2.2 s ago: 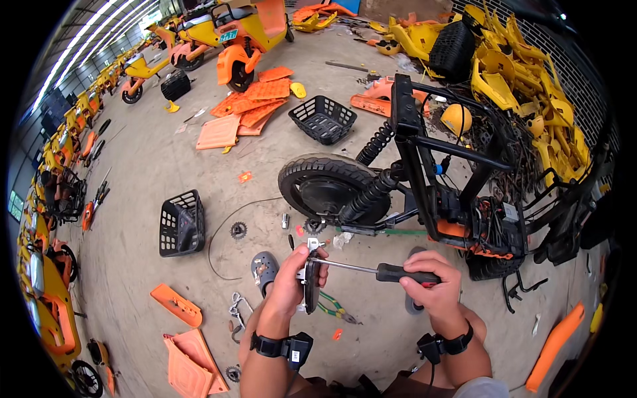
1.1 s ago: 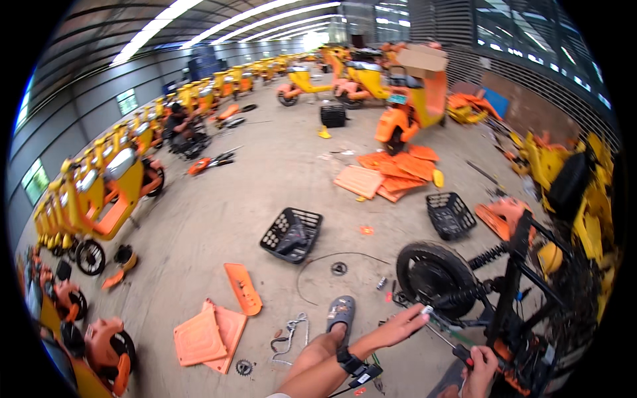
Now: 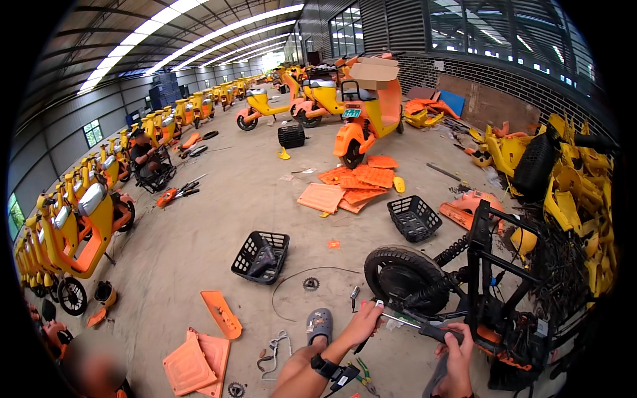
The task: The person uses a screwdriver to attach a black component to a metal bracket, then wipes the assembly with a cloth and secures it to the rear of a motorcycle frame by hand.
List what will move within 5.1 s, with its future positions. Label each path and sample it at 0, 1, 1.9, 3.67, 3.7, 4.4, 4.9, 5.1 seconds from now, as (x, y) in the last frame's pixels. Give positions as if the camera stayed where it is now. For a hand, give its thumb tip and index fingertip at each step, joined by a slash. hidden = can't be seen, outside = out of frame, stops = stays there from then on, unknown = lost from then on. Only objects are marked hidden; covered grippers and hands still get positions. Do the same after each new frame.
black and red screwdriver: (424, 328) (433, 334) (418, 344) (413, 339) (416, 340) (412, 351) stops
left hand: (380, 307)/(379, 318) (369, 296)/(384, 313) (374, 301)/(385, 319) (364, 297)/(376, 309) stops
right hand: (450, 335)/(451, 328) (466, 332)/(462, 333) (444, 347)/(447, 341) (438, 342)/(438, 340) (439, 341)/(439, 339) (436, 350)/(440, 347) (439, 340)/(435, 344) (439, 339)/(435, 345)

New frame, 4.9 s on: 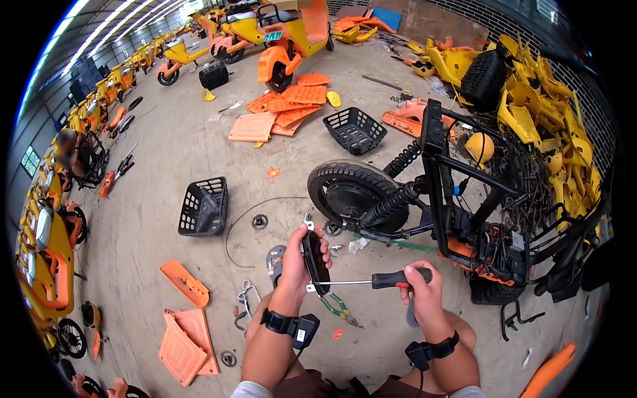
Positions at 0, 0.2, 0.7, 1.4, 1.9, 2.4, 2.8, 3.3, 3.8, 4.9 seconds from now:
black and red screwdriver: (376, 282) (376, 281) (375, 281) (374, 279) (372, 290) (387, 283) (391, 281) (381, 284) (378, 281) (370, 287)
black oval component with silver-white bracket: (315, 261) (315, 261) (314, 261) (313, 262) (314, 264) (329, 264) (326, 260) (322, 262) (319, 262) (313, 260)
left hand: (302, 225)/(321, 236) (302, 226)/(321, 237) (301, 226)/(319, 236) (301, 227)/(319, 238) (304, 229)/(319, 239) (325, 228)/(336, 240) (318, 224)/(334, 236) (313, 224)/(327, 236) (311, 227)/(323, 236) (303, 226)/(317, 235)
right hand: (408, 267)/(405, 273) (408, 267)/(405, 273) (407, 264)/(404, 274) (406, 266)/(404, 273) (398, 296)/(398, 280) (414, 275)/(408, 277) (420, 278)/(415, 273) (411, 278)/(406, 273) (407, 269)/(400, 274) (395, 295)/(390, 281)

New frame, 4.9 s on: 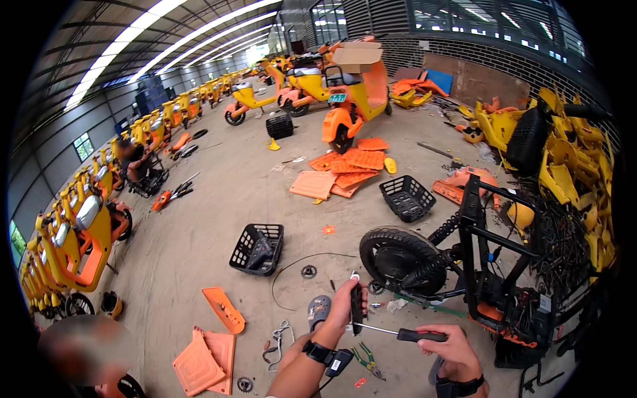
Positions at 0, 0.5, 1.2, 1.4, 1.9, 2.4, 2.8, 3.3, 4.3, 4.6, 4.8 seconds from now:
black and red screwdriver: (401, 334) (408, 340) (406, 323) (407, 320) (411, 324) (407, 321) (405, 325) (408, 326) (425, 324) (435, 307) (428, 293)
black oval component with silver-white bracket: (356, 307) (364, 313) (357, 309) (357, 309) (362, 313) (357, 311) (357, 312) (358, 311) (367, 310) (370, 318) (373, 325)
left hand: (354, 278)/(364, 287) (366, 287)/(372, 291) (352, 281)/(361, 288) (351, 281)/(361, 288) (357, 285)/(367, 293) (348, 284)/(359, 291) (357, 286)/(362, 292) (353, 283)/(365, 289) (359, 276)/(376, 286) (360, 281)/(384, 294) (366, 284)/(391, 304)
right hand: (421, 343)/(419, 331) (427, 337)/(422, 338) (437, 318)/(436, 306) (437, 320)/(436, 303) (439, 322)/(441, 306) (436, 314)/(437, 305) (432, 312)/(432, 314) (434, 319)/(440, 305) (455, 310)/(453, 306) (466, 303)/(455, 306) (445, 308)/(441, 302)

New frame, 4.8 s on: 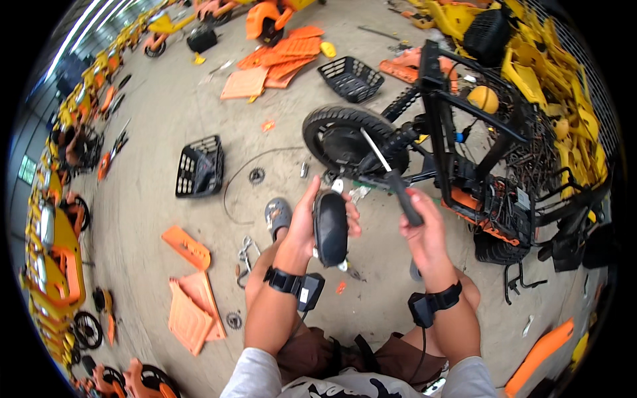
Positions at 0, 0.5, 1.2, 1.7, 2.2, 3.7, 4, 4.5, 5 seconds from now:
black and red screwdriver: (393, 179) (417, 215) (375, 224) (401, 218) (423, 213) (412, 217) (407, 217) (404, 221) (397, 225)
black oval component with silver-white bracket: (331, 228) (346, 238) (339, 246) (343, 236) (363, 227) (363, 221) (359, 223) (358, 221) (354, 216)
left hand: (312, 177)/(348, 198) (331, 181)/(368, 211) (333, 189)/(363, 213) (328, 189)/(357, 206) (360, 214)/(364, 203) (363, 214)/(357, 191) (359, 217)/(355, 194) (360, 218)/(350, 196) (364, 220)/(351, 199)
right hand: (418, 197)/(411, 190) (395, 231)/(385, 214) (362, 239)/(352, 230) (380, 231)/(374, 227) (397, 220)/(395, 215) (392, 227)/(383, 224) (387, 228)/(378, 224) (384, 232)/(376, 225) (381, 232)/(379, 219)

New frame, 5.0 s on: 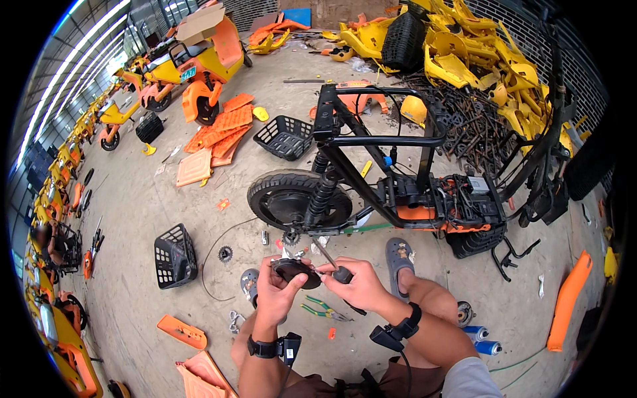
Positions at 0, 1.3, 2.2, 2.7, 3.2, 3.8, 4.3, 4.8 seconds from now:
black and red screwdriver: (337, 270) (339, 260) (338, 267) (341, 261) (338, 262) (356, 254) (348, 252) (344, 256)
black oval component with silver-white bracket: (296, 274) (304, 282) (308, 282) (309, 281) (305, 282) (320, 268) (311, 262) (306, 265)
left hand: (305, 274)/(290, 260) (303, 282)/(296, 259) (306, 284)/(298, 254) (317, 291)/(309, 257) (315, 294)/(307, 255) (282, 259)/(304, 243) (296, 263)/(310, 253) (308, 281)/(295, 250)
right hand: (324, 280)/(320, 269) (327, 270)/(329, 267) (330, 275)/(328, 264) (333, 273)/(331, 273) (324, 273)/(328, 280) (336, 266)/(334, 268) (329, 266)/(327, 265) (326, 264)/(329, 270)

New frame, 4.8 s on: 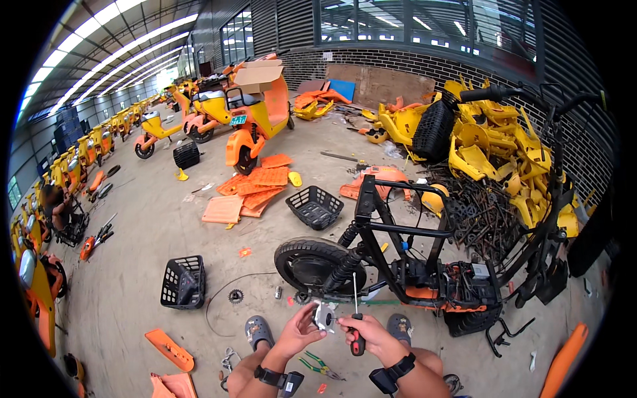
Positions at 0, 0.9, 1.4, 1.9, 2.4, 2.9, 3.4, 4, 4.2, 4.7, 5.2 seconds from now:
black oval component with silver-white bracket: (324, 317) (323, 315) (331, 330) (325, 316) (323, 317) (328, 321) (323, 321) (323, 320) (315, 323) (322, 326) (331, 320)
left hand: (323, 331)/(317, 304) (310, 322)/(310, 307) (324, 320)/(324, 318) (319, 330)/(318, 311) (328, 334)/(321, 307) (324, 331)/(320, 308) (327, 337)/(319, 312) (332, 335)/(327, 313) (325, 335)/(319, 312) (317, 322)/(309, 307) (304, 311)/(308, 313)
right hand: (342, 319)/(343, 325) (343, 319)/(339, 322) (345, 319)/(342, 318) (342, 315)/(336, 313) (345, 318)/(342, 314) (344, 319)/(340, 316) (342, 319)/(336, 316) (346, 320)/(341, 316) (340, 319)/(334, 317) (335, 323)/(332, 321) (341, 320)/(339, 318)

